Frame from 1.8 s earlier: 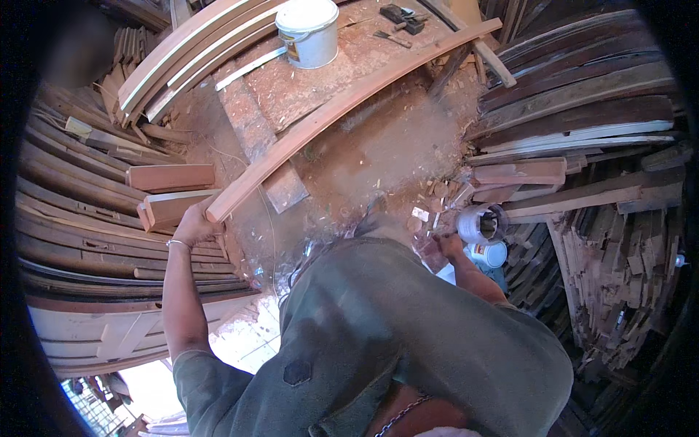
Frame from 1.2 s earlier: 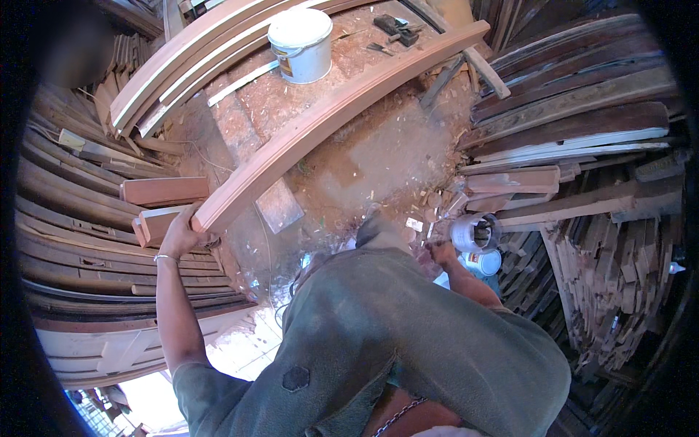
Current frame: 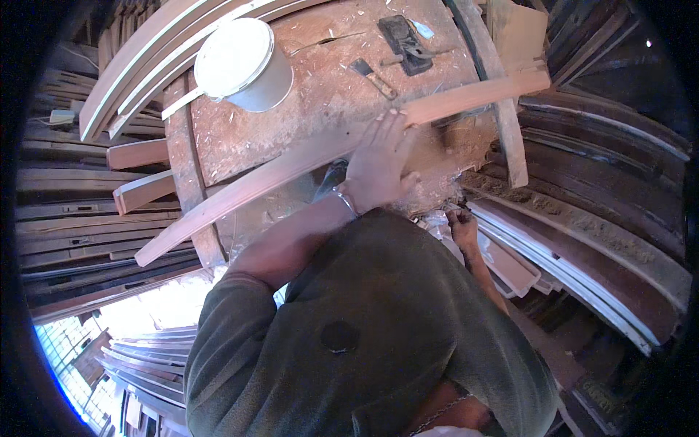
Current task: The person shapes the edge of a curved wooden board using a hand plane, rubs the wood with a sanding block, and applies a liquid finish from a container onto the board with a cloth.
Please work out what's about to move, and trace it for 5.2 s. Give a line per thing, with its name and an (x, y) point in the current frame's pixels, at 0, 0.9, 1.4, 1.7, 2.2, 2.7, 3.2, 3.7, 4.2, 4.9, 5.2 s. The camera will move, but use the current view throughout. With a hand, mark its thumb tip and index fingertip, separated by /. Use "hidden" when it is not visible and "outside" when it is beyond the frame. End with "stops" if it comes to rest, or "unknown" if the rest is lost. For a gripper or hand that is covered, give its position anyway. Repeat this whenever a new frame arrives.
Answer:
dark wooden hand plane: (405, 45) (405, 45) (400, 42) (429, 48) (456, 95) (372, 118) (370, 119) (405, 103) (382, 55) (404, 26) (404, 26)
wooden-handled metal scraper: (372, 78) (372, 78) (372, 78) (372, 78) (372, 78) (372, 78) (372, 78) (372, 78) (372, 78) (364, 75) (354, 59)
left hand: (417, 172)/(413, 125) (243, 200)/(234, 194) (313, 229)/(303, 228) (464, 96)/(462, 75) (483, 61)/(465, 52) (375, 72)/(359, 75) (370, 74)/(357, 82) (415, 64)/(397, 70) (297, 294)/(295, 288) (355, 275)/(356, 267) (339, 272)/(343, 265)
right hand: (449, 209)/(450, 217) (436, 62)/(423, 33) (399, 46)/(400, 32) (449, 52)/(429, 38) (456, 90)/(435, 72) (371, 119)/(340, 106) (392, 117)/(368, 107) (401, 94)/(384, 85) (389, 53)/(382, 44) (370, 87)/(364, 78) (353, 57)/(352, 49)

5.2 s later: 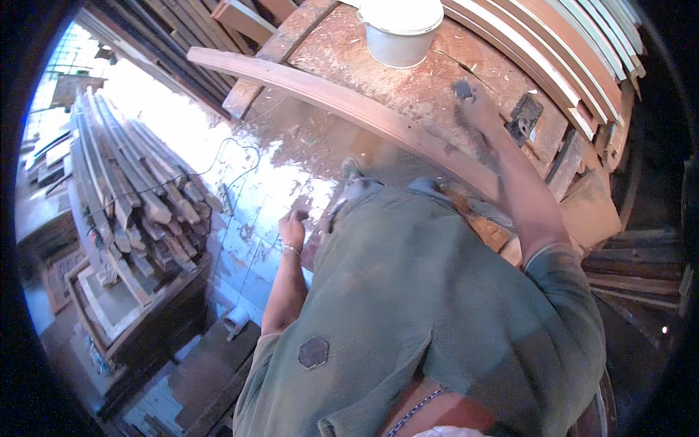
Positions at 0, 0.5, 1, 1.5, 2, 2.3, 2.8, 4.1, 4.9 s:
long curved wooden board: (377, 117) (377, 117) (374, 122) (381, 115) (383, 115) (404, 120) (400, 118) (397, 127) (397, 127)
wooden-handled metal scraper: (466, 98) (429, 134) (419, 131) (411, 125) (297, 81) (296, 72) (317, 61) (527, 234) (408, 138)
left hand: (298, 214)/(306, 213) (279, 142)/(285, 145) (295, 91)/(288, 98) (295, 89)/(294, 94) (253, 71)/(252, 82) (258, 72)/(256, 82) (256, 71)/(253, 80) (287, 176)/(291, 177) (273, 236)/(274, 237)
right hand: (467, 96)/(473, 92) (436, 140)/(445, 145) (426, 143)/(434, 141) (419, 111)/(418, 124) (285, 72)/(299, 76) (283, 72)/(293, 70) (304, 55)/(305, 59) (527, 245)/(534, 232) (415, 155)/(413, 147)

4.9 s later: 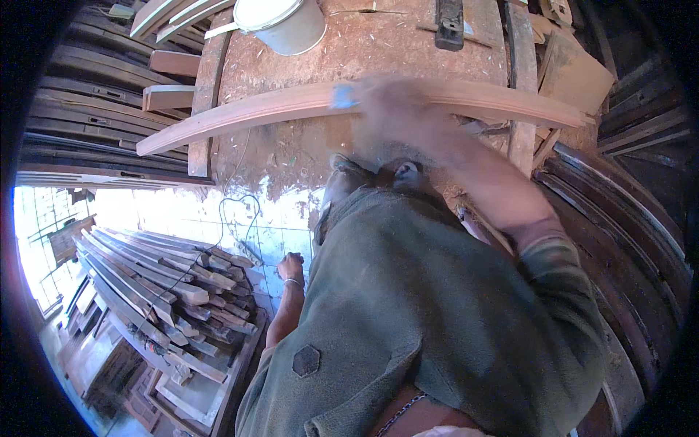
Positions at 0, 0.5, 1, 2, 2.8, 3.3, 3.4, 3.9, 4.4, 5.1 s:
long curved wooden board: (347, 98) (347, 98) (347, 98) (347, 98) (293, 111) (256, 117) (248, 117) (228, 103) (132, 141) (132, 141)
dark wooden hand plane: (449, 22) (449, 22) (449, 22) (449, 22) (449, 22) (449, 22) (449, 22) (449, 22) (447, 22) outside
wooden-handled metal scraper: (356, 99) (515, 112) (370, 97) (240, 123) (217, 113) (254, 68) (273, 58) (270, 66) stops
left hand: (296, 258)/(298, 258) (273, 245)/(279, 241) (271, 216)/(277, 216) (243, 215)/(247, 215) (139, 131)/(143, 131) (140, 133)/(145, 134) (141, 132)/(144, 132) (138, 139)/(138, 143) (185, 192)/(186, 196) (146, 170)/(152, 157)
right hand: (360, 107)/(356, 101) (523, 122)/(522, 107) (364, 115)/(374, 100) (248, 131)/(240, 115) (221, 120)/(218, 109) (259, 72)/(260, 62) (275, 61)/(279, 47) (477, 52)/(483, 40) (451, 45)/(459, 18) outside

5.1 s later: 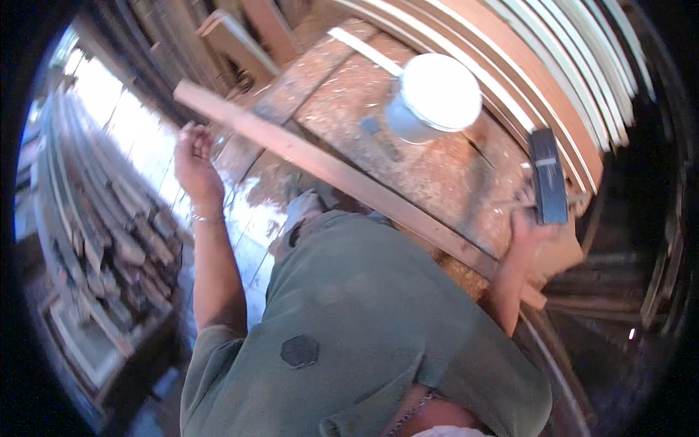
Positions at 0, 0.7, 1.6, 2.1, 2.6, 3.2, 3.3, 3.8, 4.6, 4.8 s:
dark wooden hand plane: (547, 177) (367, 72) (288, 126) (338, 157) (201, 84) (318, 142) (261, 107) (288, 132) (213, 84) (309, 99)
left hand: (183, 137)/(197, 125) (159, 61)/(180, 54) (317, 103)/(315, 91) (368, 138)/(361, 129) (216, 57)/(218, 55) (340, 122)/(334, 112) (277, 80)/(275, 75) (300, 100)/(299, 94) (170, 60)/(173, 56) (166, 164)/(170, 161)
right hand: (563, 200)/(548, 174) (415, 91)/(387, 74) (317, 132)/(313, 112) (367, 154)/(365, 139) (219, 92)/(213, 83) (347, 159)/(343, 131) (288, 122)/(278, 98) (315, 126)/(313, 112) (223, 90)/(227, 73) (330, 120)/(337, 93)

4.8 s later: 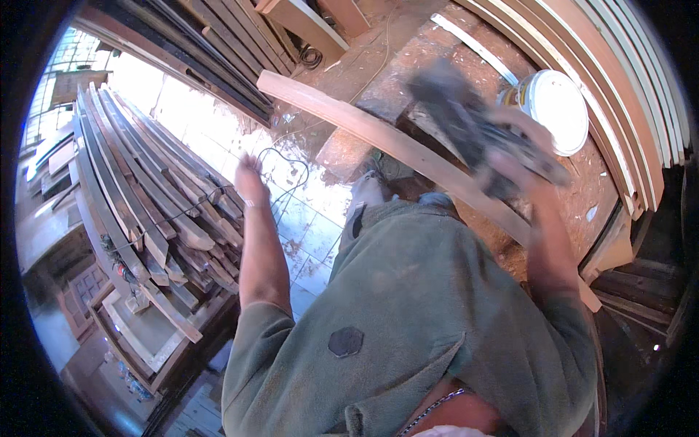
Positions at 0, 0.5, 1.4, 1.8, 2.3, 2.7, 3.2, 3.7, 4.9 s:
long curved wooden board: (453, 180) (453, 180) (453, 180) (453, 180) (437, 166) (436, 164) (446, 173) (447, 171) (417, 181)
dark wooden hand plane: (472, 129) (587, 201) (577, 183) stops
wooden-handled metal scraper: hidden (487, 138) (487, 139) (503, 146) (532, 211) (438, 200) (380, 138) (318, 160) (343, 227)
left hand: (247, 158)/(251, 154) (321, 226)/(327, 224) (305, 224)/(309, 221) (265, 126)/(270, 122) (289, 54)/(300, 65) (285, 49)/(301, 66) (286, 46)/(302, 62) (296, 52)/(304, 65) (299, 81)/(307, 72)
right hand: (493, 156)/(492, 120) (592, 198)/(593, 199) (504, 173)/(500, 153) (510, 165)/(515, 150) (506, 238)/(511, 220) (433, 224)/(445, 213) (382, 165)/(391, 154) (319, 184)/(329, 176) (335, 230)/(344, 230)

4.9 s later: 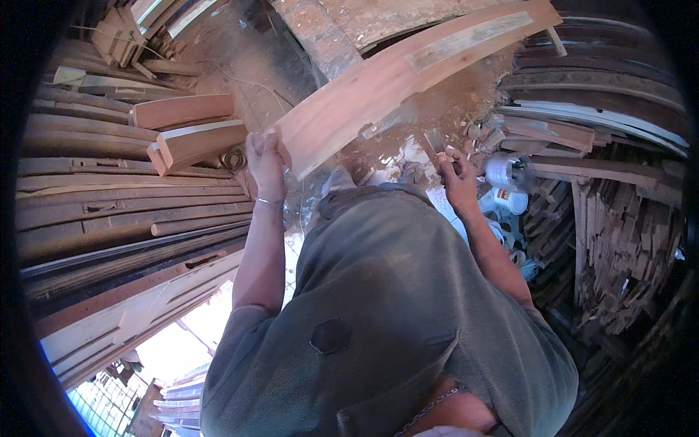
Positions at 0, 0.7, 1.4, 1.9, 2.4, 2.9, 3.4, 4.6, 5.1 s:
long curved wooden board: (421, 63) (426, 58) (452, 50) stops
dark wooden hand plane: outside outside outside outside outside outside (476, 44) (441, 61) (368, 120)
wooden-handled metal scraper: (439, 153) (486, 74) (473, 4) outside stops
left hand: (272, 134)/(264, 129) (321, 65)/(323, 62) (351, 71)/(345, 68) (376, 200)/(366, 197) (465, 199)/(457, 198) (454, 86)/(412, 55) (504, 26)/(488, 21) (446, 32)/(438, 37) (350, 83)/(342, 92)
right hand: (441, 157)/(442, 153) (488, 87)/(487, 80) (476, 12)/(473, 6) outside outside outside (468, 38)/(448, 34) (437, 55)/(424, 52) (378, 115)/(350, 111)

